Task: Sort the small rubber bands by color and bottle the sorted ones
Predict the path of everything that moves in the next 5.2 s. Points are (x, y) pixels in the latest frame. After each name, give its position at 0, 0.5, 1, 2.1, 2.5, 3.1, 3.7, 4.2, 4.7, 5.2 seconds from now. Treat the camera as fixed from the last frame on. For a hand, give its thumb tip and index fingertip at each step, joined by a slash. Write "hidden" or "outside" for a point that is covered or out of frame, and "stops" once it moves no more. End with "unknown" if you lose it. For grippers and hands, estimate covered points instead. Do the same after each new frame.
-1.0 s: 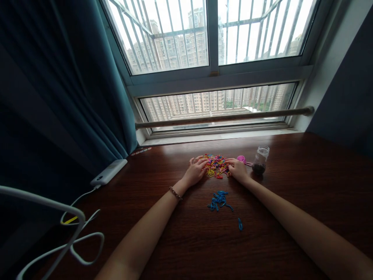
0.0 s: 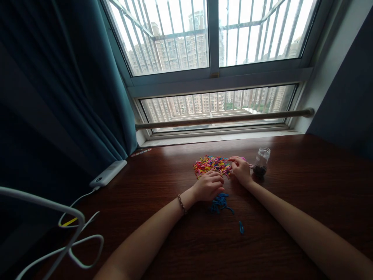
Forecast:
blue rubber band: hidden hidden hidden hidden hidden hidden (217, 175) (202, 199) stops
left hand: (223, 187)/(224, 188) (205, 166)/(206, 161) (205, 166)/(208, 163) (204, 164)/(204, 161) (197, 162)/(198, 161) (214, 175)/(212, 178) (201, 165)/(205, 161) (201, 165)/(204, 162) (204, 167)/(207, 164) (199, 165)/(201, 164)
right hand: (233, 163)/(227, 161) (225, 179)/(218, 183) (232, 163)/(227, 164) (233, 163)/(228, 164) (230, 166)/(224, 166) (229, 162)/(227, 162) (219, 179)/(221, 181) (229, 161)/(229, 170) (233, 158)/(229, 164) (230, 166)/(227, 163)

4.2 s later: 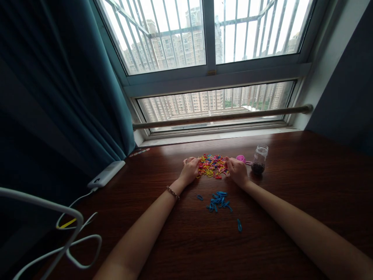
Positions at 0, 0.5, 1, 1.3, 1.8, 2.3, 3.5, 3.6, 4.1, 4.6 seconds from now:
pile of multicolored rubber bands: (212, 166) (214, 166) (212, 166) (212, 166) (210, 164) (210, 166) (214, 166) (212, 166) (203, 166) (212, 167)
left hand: (199, 164)/(202, 161) (202, 166)/(205, 163) (197, 164)/(199, 163) (201, 165)/(202, 165) (219, 185)/(224, 183) (194, 158)/(201, 164) (205, 164)/(205, 156) (202, 162)/(202, 154) (196, 162)/(199, 159) (202, 166)/(206, 165)
right hand: (227, 159)/(227, 169) (231, 157)/(228, 163) (228, 164)/(226, 161) (228, 164)/(226, 162) (226, 159)/(227, 161) (222, 161)/(222, 163) (223, 157)/(220, 156) (218, 157)/(216, 154) (207, 167)/(204, 170) (223, 160)/(219, 162)

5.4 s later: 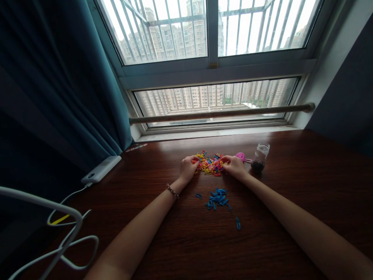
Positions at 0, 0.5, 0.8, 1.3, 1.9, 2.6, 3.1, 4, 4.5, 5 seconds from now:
blue rubber band: hidden hidden hidden hidden hidden hidden hidden (207, 167) (205, 188) (205, 188)
left hand: (199, 161)/(200, 160) (199, 160)/(200, 159) (215, 170)/(214, 171) (213, 171)/(211, 175) (203, 165)/(208, 157) (204, 165)/(207, 166) (201, 160)/(200, 160) (208, 169)/(205, 174) (205, 167)/(208, 167) (201, 162)/(204, 161)
right hand: (224, 164)/(220, 161) (225, 159)/(224, 157) (223, 156)/(224, 159) (220, 166)/(222, 171) (221, 170)/(222, 167) (222, 165)/(222, 165) (224, 161)/(225, 160) (223, 162)/(222, 161) (218, 170)/(217, 171) (217, 172)/(220, 173)

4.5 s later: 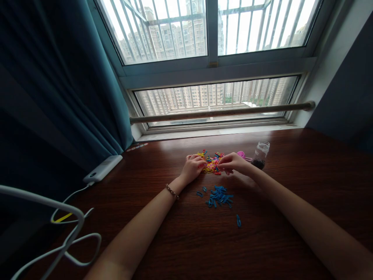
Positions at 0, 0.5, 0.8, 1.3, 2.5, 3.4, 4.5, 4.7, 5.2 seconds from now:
pink rubber band: hidden hidden hidden hidden hidden (217, 187) (217, 206) stops
left hand: (205, 166)/(208, 165) (202, 161)/(205, 160) (200, 157)/(201, 156) (200, 158)/(201, 158) (206, 165)/(209, 161) (200, 160)/(200, 160) (204, 162)/(206, 163) (206, 164)/(208, 160) (210, 166)/(213, 164)
right hand: (219, 168)/(217, 170) (217, 170)/(220, 172) (218, 170)/(219, 171) (218, 172)/(218, 173) (218, 165)/(218, 165) (218, 180)/(216, 181) (216, 164)/(218, 165) (219, 158)/(221, 160) (220, 164)/(220, 165)

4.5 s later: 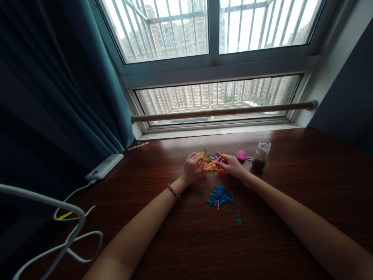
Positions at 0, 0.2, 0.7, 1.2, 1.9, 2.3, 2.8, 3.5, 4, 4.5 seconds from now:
blue rubber band: hidden hidden (216, 162) (215, 182) stops
left hand: (205, 161)/(207, 162) (207, 163)/(209, 159) (210, 166)/(213, 163) (208, 163)/(211, 162) (209, 163)/(212, 160) (201, 158)/(201, 157) (211, 165)/(210, 167) (217, 179)/(208, 183) (214, 177)/(207, 181) (213, 172)/(211, 174)
right hand: (217, 163)/(218, 164) (220, 158)/(221, 159) (220, 163)/(220, 164) (221, 160)/(220, 161) (220, 161)/(215, 159) (223, 157)/(219, 155) (223, 157)/(223, 157) (221, 158)/(225, 157) (223, 157)/(221, 157) (227, 195)/(220, 195)

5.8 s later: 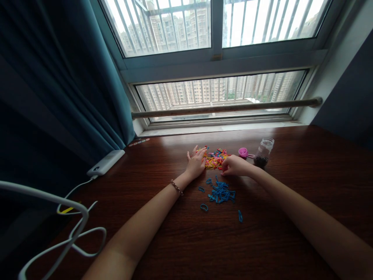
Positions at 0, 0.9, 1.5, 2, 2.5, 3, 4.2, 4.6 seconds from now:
left hand: (205, 159)/(208, 150) (207, 155)/(209, 153) (208, 156)/(209, 153) (208, 156)/(210, 154) (195, 146)/(197, 144) (228, 174)/(229, 175) (208, 157)/(210, 155) (204, 155)/(206, 154)
right hand: (223, 174)/(225, 173) (216, 154)/(211, 155) (220, 149)/(215, 149) (222, 146)/(219, 147) (220, 166)/(214, 168) (224, 151)/(218, 150) (223, 162)/(219, 164) (223, 149)/(218, 148)

